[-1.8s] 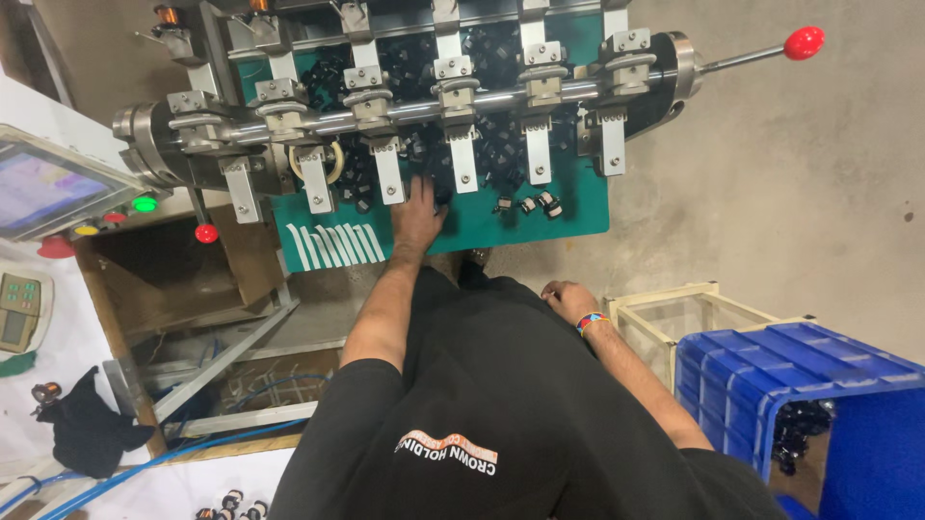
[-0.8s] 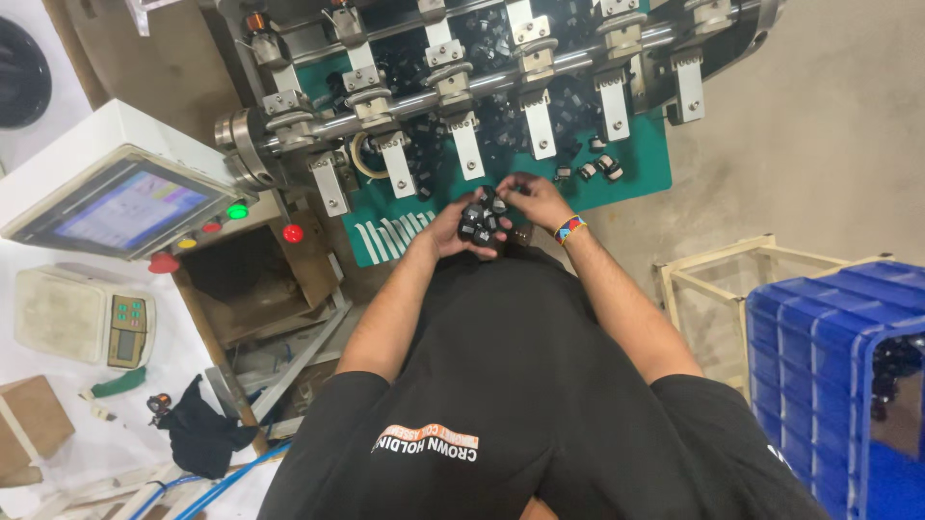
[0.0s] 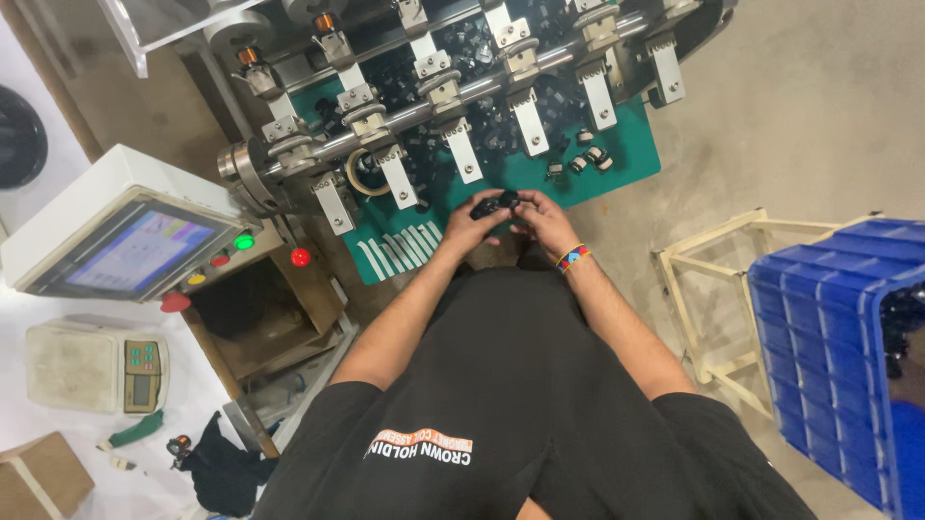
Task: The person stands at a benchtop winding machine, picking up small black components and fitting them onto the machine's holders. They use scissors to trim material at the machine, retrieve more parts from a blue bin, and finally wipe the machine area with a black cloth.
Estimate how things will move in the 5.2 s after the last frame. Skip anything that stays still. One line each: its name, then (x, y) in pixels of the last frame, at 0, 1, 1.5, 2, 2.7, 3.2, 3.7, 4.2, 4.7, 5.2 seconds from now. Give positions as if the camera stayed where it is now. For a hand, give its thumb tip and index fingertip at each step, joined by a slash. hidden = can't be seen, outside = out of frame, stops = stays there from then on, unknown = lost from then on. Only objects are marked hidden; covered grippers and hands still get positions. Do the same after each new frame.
handful of black plastic bobbins: (491, 207) (556, 213) (574, 213) (583, 196) (545, 210) (531, 211) (521, 219) (496, 230) (489, 229) (477, 241)
black plastic bobbin: hidden hidden hidden hidden hidden hidden (545, 197) (536, 167) stops
left hand: (506, 209)/(503, 192) (553, 191)/(549, 188) (567, 185)/(573, 191) (578, 160)/(586, 178) (564, 209)/(552, 184) (536, 192)/(536, 195) (539, 211)/(536, 187) (490, 206)/(491, 202) (488, 208)/(488, 207) (470, 212)/(475, 233)
right hand: (519, 206)/(514, 195) (648, 118)/(632, 119) (651, 121)/(636, 123) (597, 188)/(590, 162) (592, 143)/(580, 147) (557, 203)/(545, 184) (546, 197)/(536, 194) (536, 170)/(528, 169) (535, 165)/(522, 170) (485, 220)/(477, 207)

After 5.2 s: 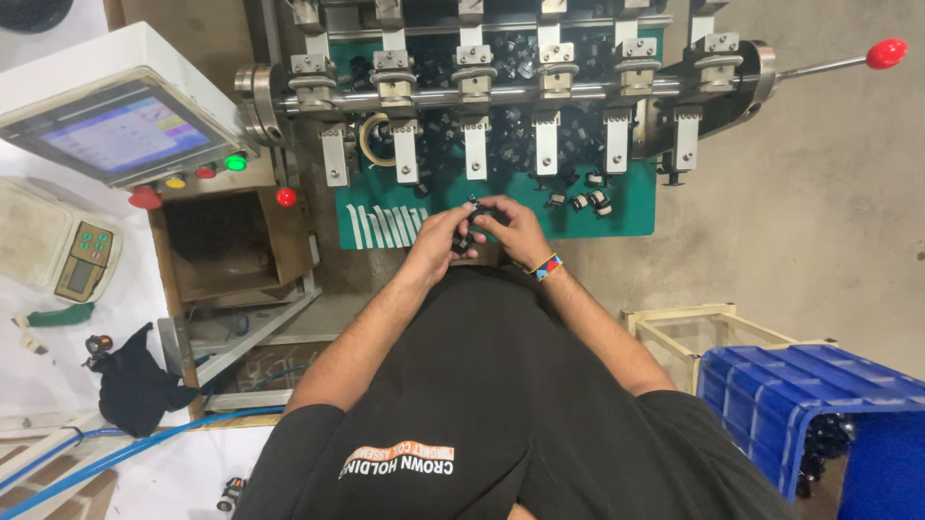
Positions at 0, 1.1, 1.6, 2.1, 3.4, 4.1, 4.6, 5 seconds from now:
handful of black plastic bobbins: (464, 235) (410, 222) (386, 224) (374, 222) hidden hidden hidden hidden
bunch of white-taped coils: (584, 198) (584, 198) (584, 198) (584, 198) (584, 198) (585, 204) (612, 199) (625, 203)
left hand: (467, 206)/(465, 228) (430, 228)/(426, 203) (397, 222)/(395, 205) (361, 212)/(373, 211) (349, 224)/(358, 233) (346, 265)/(342, 284) (380, 289)/(372, 311) (416, 289)/(404, 303)
right hand: (479, 219)/(475, 205) (476, 200)/(463, 198) (429, 205)/(426, 201) (405, 208)/(408, 199) (368, 194)/(360, 201) (542, 197)/(594, 168) (589, 193)/(617, 167) (609, 201)/(627, 181)

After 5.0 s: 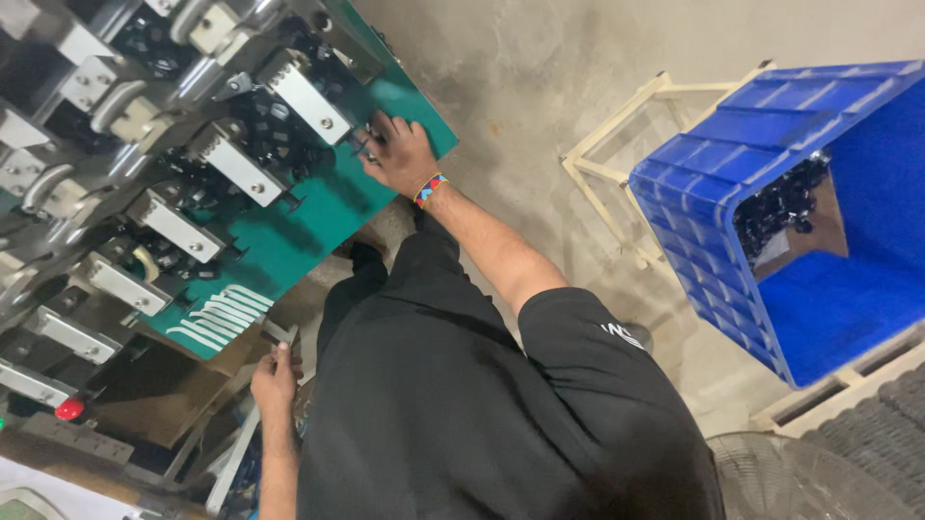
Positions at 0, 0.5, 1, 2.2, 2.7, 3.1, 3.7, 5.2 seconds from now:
bunch of white-taped coils: (373, 142) (464, 147) (308, 351) outside outside outside stops
short locking lever with red knob: (68, 410) (68, 410) (68, 410) (68, 410) (68, 410) (68, 410) (68, 410) (23, 390)
left hand: (284, 343)/(290, 355) (327, 363)/(334, 377) (291, 381)/(306, 340) (317, 511)/outside outside outside (177, 510)/outside outside/(29, 347)
right hand: (353, 156)/(348, 122) (441, 138)/(441, 133) (302, 375)/(290, 358) (318, 400)/(294, 400) (332, 356)/(327, 336) (349, 344)/(346, 323) (389, 252)/(396, 233) unknown

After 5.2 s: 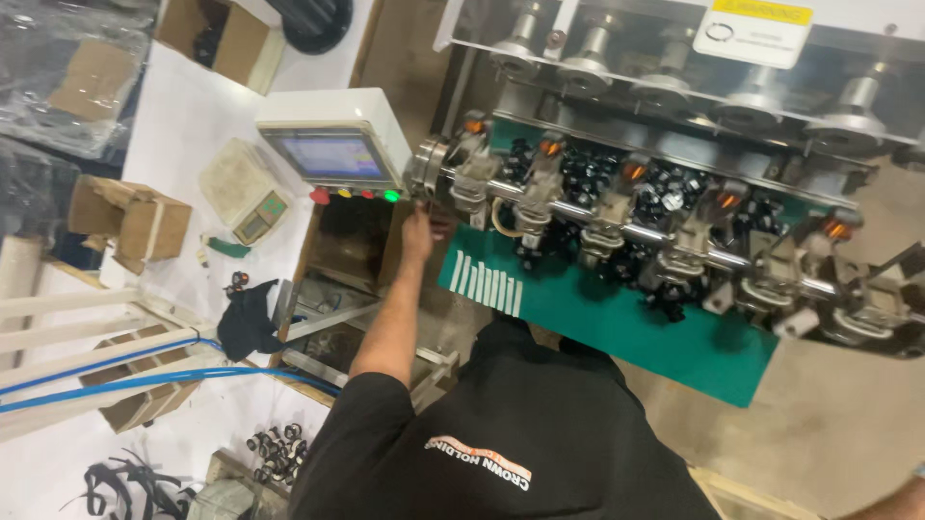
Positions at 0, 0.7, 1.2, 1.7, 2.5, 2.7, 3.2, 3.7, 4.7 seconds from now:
steel holder shaft with red-knobbed lever: hidden (645, 234) (629, 203) stops
short locking lever with red knob: (421, 209) (418, 235) (407, 223) stops
left hand: (413, 187)/(440, 193) (380, 201)/(415, 202) (501, 359)/(489, 369) (503, 325)/(478, 330) (542, 314)/(520, 308) (556, 339)/(541, 328) (541, 379)/(543, 363) (619, 437)/(626, 422) (640, 394)/(650, 383)

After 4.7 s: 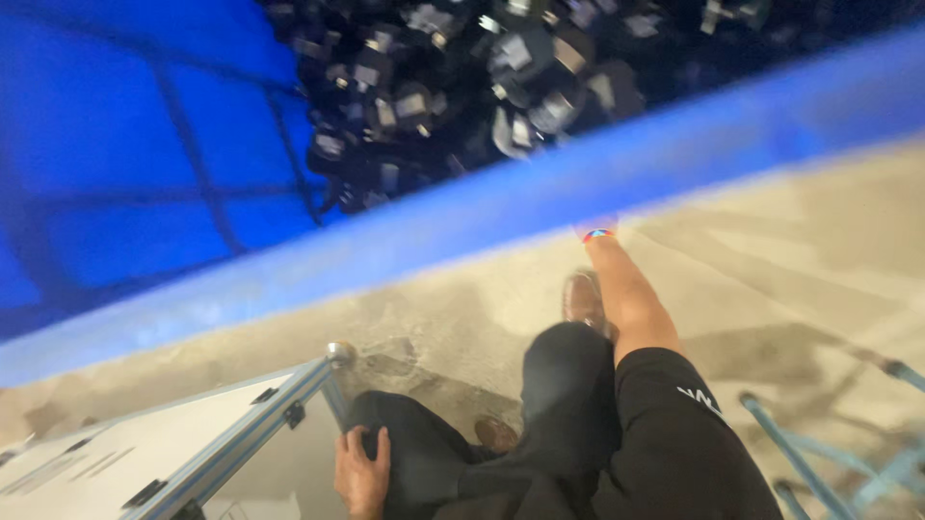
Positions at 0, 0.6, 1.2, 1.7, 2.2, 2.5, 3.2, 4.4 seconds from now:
left hand: (384, 421)/(361, 419) outside/(389, 511) outside outside outside outside outside outside
right hand: (563, 194)/(572, 184) (656, 454)/(677, 445) outside outside outside outside outside outside

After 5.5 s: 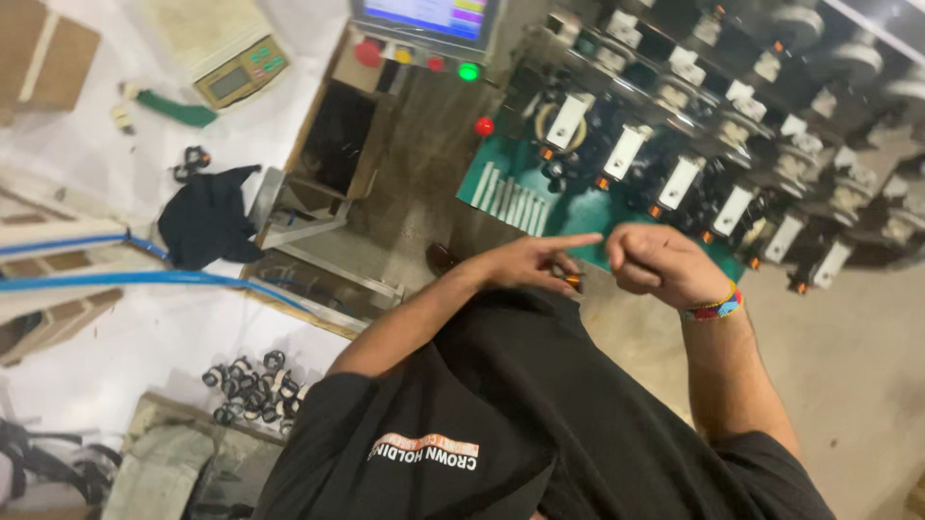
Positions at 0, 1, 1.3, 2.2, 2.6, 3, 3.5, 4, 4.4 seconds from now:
copper-wound black bobbin: (572, 280) (701, 301) (698, 315) (379, 193) (347, 200) (369, 197) (472, 214) (522, 245) (517, 250)
left hand: (562, 299)/(590, 251) (687, 305)/(708, 275) (685, 326)/(703, 312) (386, 201)/(379, 187) (353, 203)/(348, 192) (373, 201)/(372, 188) (473, 222)/(475, 211) (522, 254)/(515, 240) (523, 261)/(512, 240)
right hand: (637, 237)/(622, 263) outside/(922, 279) (768, 238)/(742, 240) unknown

